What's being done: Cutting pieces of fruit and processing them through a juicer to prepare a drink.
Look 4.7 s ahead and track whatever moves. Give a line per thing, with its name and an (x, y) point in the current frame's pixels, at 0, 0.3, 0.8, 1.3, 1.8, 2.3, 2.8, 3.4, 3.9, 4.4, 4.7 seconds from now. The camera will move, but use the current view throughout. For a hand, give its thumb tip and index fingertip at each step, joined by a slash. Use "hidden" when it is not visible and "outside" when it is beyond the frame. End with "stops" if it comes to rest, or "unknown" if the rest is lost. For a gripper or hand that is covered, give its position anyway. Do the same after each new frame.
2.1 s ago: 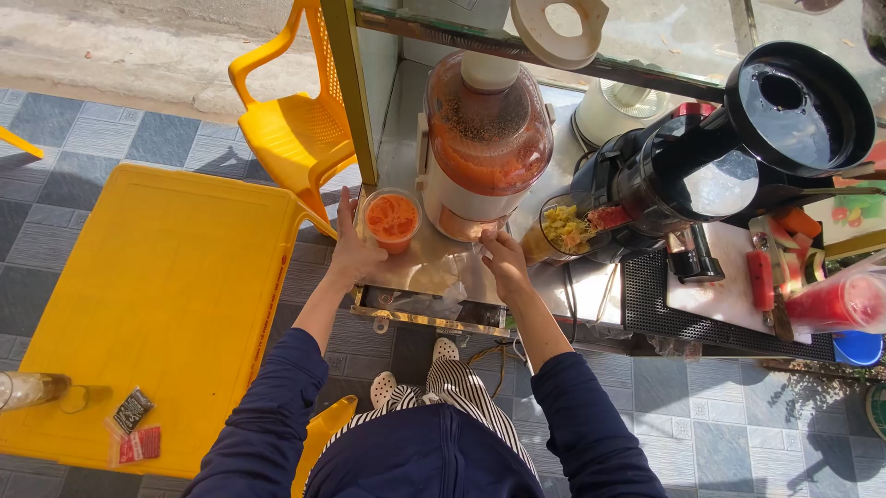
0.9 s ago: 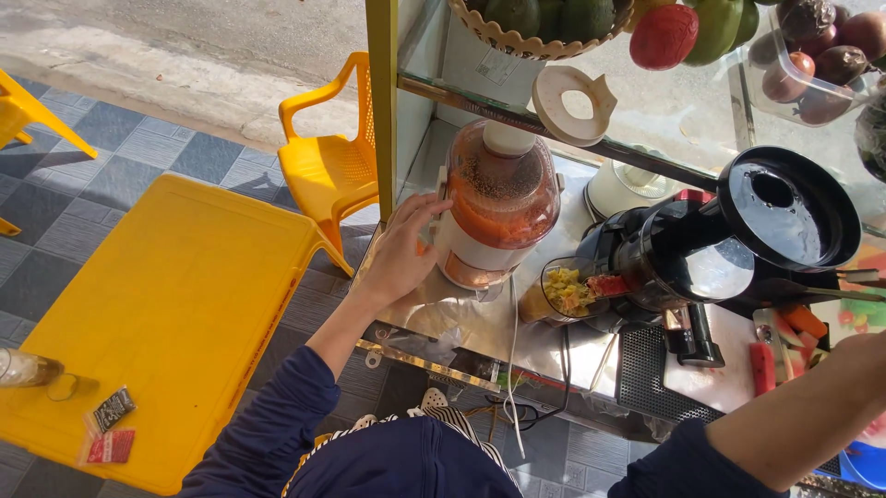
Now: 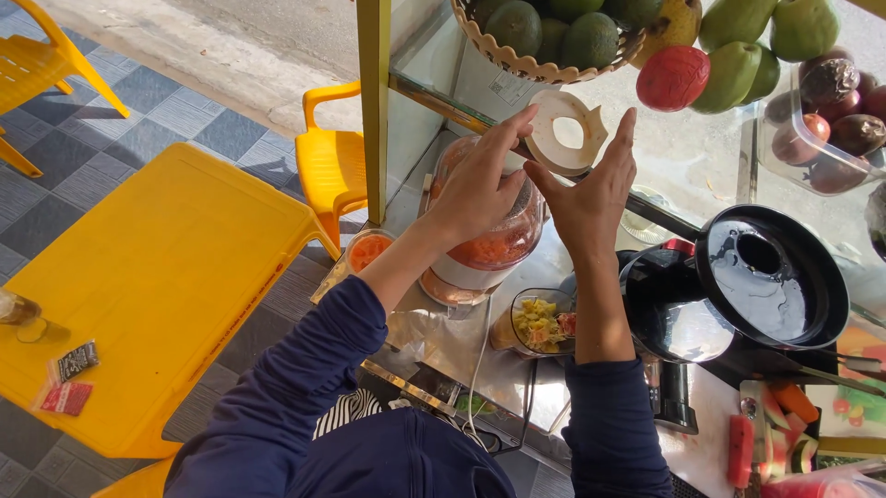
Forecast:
white plastic lid with hole: (565, 133) (581, 133) (491, 169) (429, 224) (415, 255) (433, 242) (464, 286) (463, 287) (464, 287) (457, 288) (465, 292)
clear plastic juice jug: (454, 290) (454, 290) (454, 290) (454, 290) (466, 280) (462, 280) (469, 305) stops
left hand: (524, 177)/(533, 103) (506, 166)/(520, 105) (469, 196)/(421, 142) (359, 216)/(409, 211) (365, 255)/(397, 253) (415, 276)/(418, 244) (457, 329)/(465, 295) (468, 327)/(467, 308) (464, 327)/(469, 304) (466, 322)/(464, 302) (453, 316)/(463, 296)
right hand: (528, 169)/(634, 111) (545, 161)/(636, 114) (492, 207)/(539, 161) (407, 270)/(457, 217) (454, 288)/(473, 279) (451, 285)/(453, 288) (460, 328)/(459, 321) (463, 338)/(464, 337) (460, 340)/(463, 337) (453, 332)/(452, 333) (457, 329)/(458, 333)

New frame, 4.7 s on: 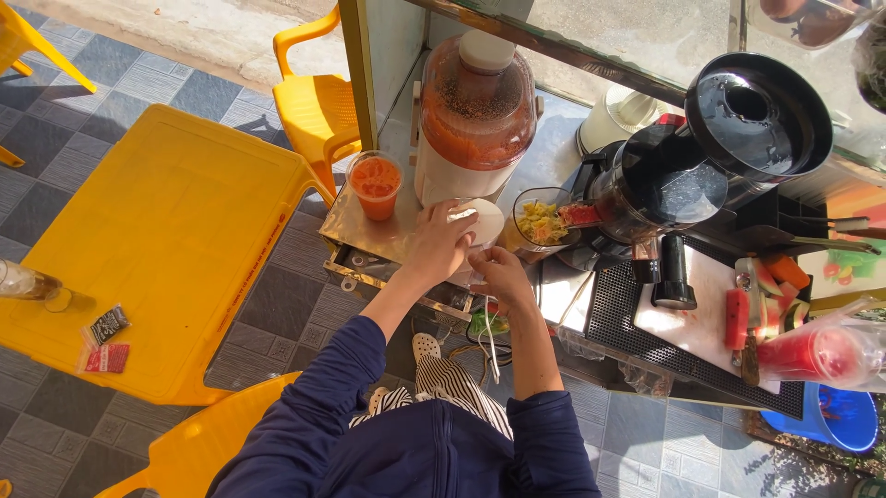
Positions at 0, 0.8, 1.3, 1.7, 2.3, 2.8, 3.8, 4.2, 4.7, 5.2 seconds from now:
clear plastic juice jug: (478, 245) (457, 228) (454, 220) hidden hidden hidden hidden hidden hidden hidden
left hand: (468, 237)/(475, 217) (428, 236)/(426, 206) (433, 228)/(431, 188) (478, 203)/(437, 153) (513, 133)/(489, 94) (505, 131)/(490, 100) stops
right hand: (472, 252)/(474, 258) (467, 228)/(471, 231) (464, 217)/(465, 226) (467, 217)/(458, 217) (445, 234)/(463, 220) (440, 242)/(461, 219) (443, 244)/(463, 216) (445, 246)/(466, 220) (448, 241)/(462, 225) (445, 241)/(456, 218)

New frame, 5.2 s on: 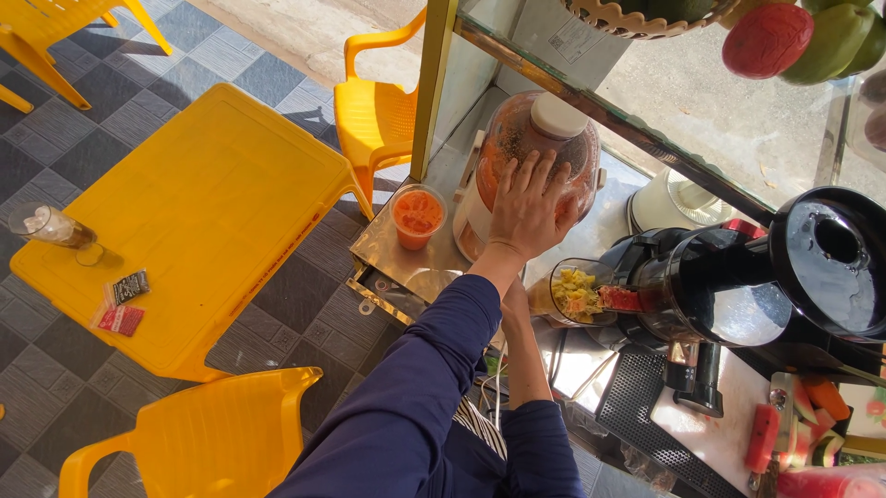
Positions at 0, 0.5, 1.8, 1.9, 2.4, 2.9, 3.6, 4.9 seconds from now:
left hand: (572, 199)/(565, 165) (572, 197)/(564, 151) (571, 197)/(555, 177) (570, 196)/(555, 178) (573, 197)/(560, 166) (429, 186)/(426, 163) (526, 196)/(529, 193) (492, 132)/(505, 116)
right hand: (481, 282)/(495, 259) (487, 280)/(499, 267) (477, 284)/(497, 262) (480, 282)/(497, 264) (483, 274)/(507, 256) (430, 219)/(425, 211) (547, 261)/(591, 231) (558, 193)/(551, 183)

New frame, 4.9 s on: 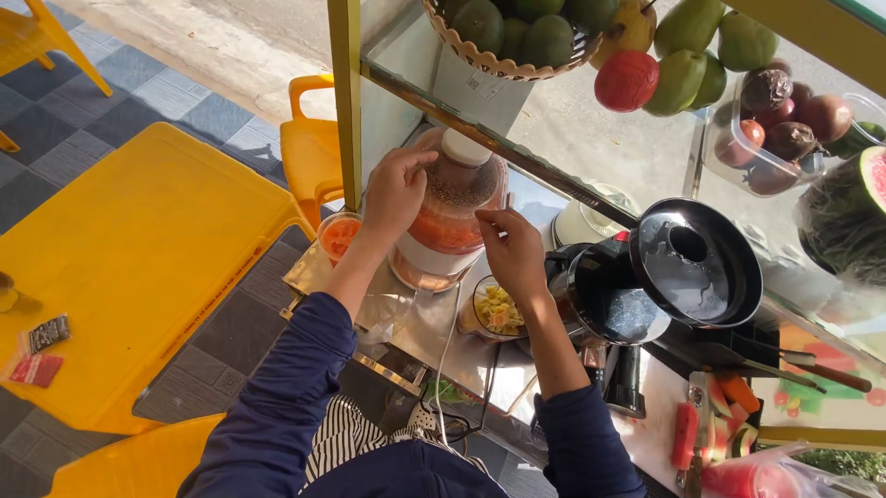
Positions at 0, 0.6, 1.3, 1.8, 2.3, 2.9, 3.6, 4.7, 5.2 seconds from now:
plastic cup of carrot juice: (339, 238) (339, 238) (349, 221) (357, 216) (349, 227) stops
left hand: (421, 169)/(433, 154) (353, 190)/(363, 179) (342, 209)/(356, 195) (344, 213)/(351, 181) (392, 197)/(396, 167) (455, 190)/(441, 162) stops
right hand: (485, 225)/(480, 215) (339, 246)/(349, 197) (342, 240)/(369, 173) (360, 240)/(370, 181) (428, 170)/(427, 167) (445, 153)/(449, 139) stops

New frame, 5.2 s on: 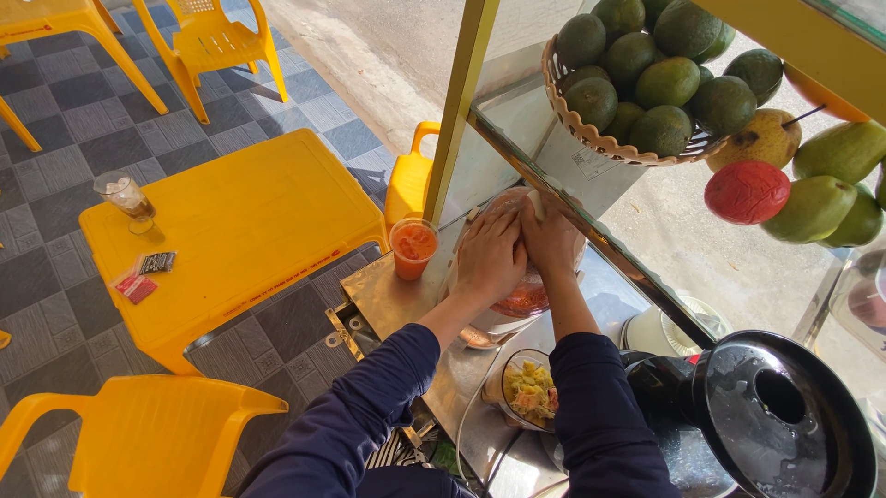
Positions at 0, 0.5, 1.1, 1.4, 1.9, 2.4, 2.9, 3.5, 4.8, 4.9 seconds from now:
left hand: (521, 240)/(519, 213) (521, 240)/(521, 215) (521, 241)/(520, 215) (520, 241)/(519, 215) (522, 244)/(521, 218) (519, 244)/(520, 218) (506, 235)/(505, 193) (533, 261)/(546, 235) outside outside
right hand: (526, 201)/(538, 190) (524, 200)/(539, 190) (526, 199)/(540, 187) (525, 200)/(541, 191) (525, 202)/(542, 200) (525, 200)/(539, 196) (523, 229)/(538, 203) (550, 278)/(549, 256) outside outside

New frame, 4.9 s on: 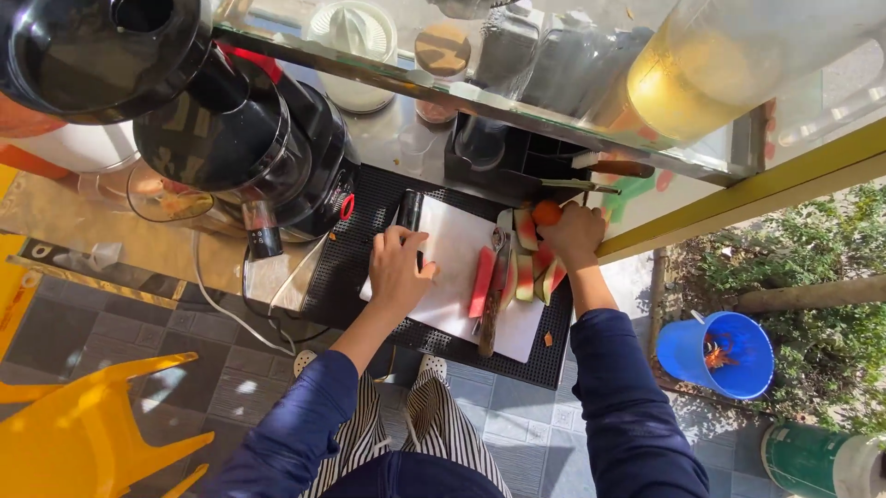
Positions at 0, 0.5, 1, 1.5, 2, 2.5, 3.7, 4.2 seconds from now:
black juicer pusher: (408, 219) (405, 207) (387, 210) stops
peeled carrot piece: (547, 213) (456, 254) (449, 256) (441, 258) (437, 257) (441, 251) (454, 260) (455, 260)
kitchen knife with wooden handle: (494, 296) (494, 296) (494, 296) (504, 295) (519, 280) (442, 276) (439, 272) (435, 278)
left hand: (436, 266)/(428, 235) (403, 253)/(389, 217) (448, 283)/(456, 239) (453, 277)/(440, 240) (453, 271)/(433, 236) (438, 259)/(432, 237) (446, 267)/(429, 248) (436, 286)/(425, 255)
right hand: (544, 234)/(562, 222) (455, 265)/(463, 237) (494, 276)/(503, 275) (493, 315)/(513, 289) (523, 301)/(542, 280) (466, 291)/(476, 290) (453, 297)/(455, 288) (452, 310)/(465, 299)

